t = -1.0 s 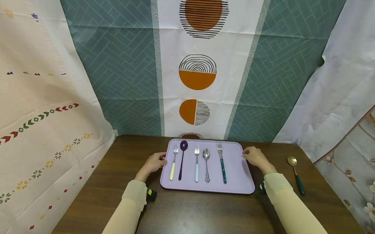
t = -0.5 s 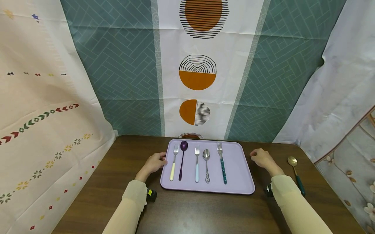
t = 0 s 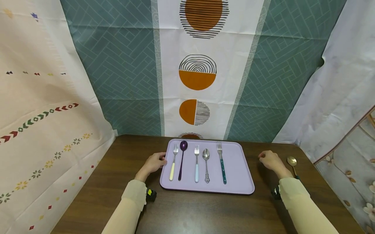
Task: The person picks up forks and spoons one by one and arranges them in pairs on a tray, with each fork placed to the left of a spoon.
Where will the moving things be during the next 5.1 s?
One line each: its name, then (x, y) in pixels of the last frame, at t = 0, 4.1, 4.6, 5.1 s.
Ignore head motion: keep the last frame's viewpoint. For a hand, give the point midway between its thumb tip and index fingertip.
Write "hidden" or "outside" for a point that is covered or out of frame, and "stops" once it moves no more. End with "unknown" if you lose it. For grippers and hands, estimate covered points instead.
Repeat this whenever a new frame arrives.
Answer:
gold spoon with dark green handle: (296, 174) hidden hidden (285, 170)

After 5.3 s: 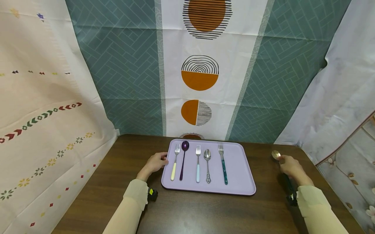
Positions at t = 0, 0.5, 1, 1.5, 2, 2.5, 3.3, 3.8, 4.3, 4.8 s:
gold spoon with dark green handle: (284, 170) (275, 168) (268, 165) (260, 163) (253, 162) (246, 164) (239, 165) (237, 166) stops
right hand: (280, 164) (273, 162) (265, 160) (256, 157) (249, 156) (241, 158) (235, 160) (234, 162) stops

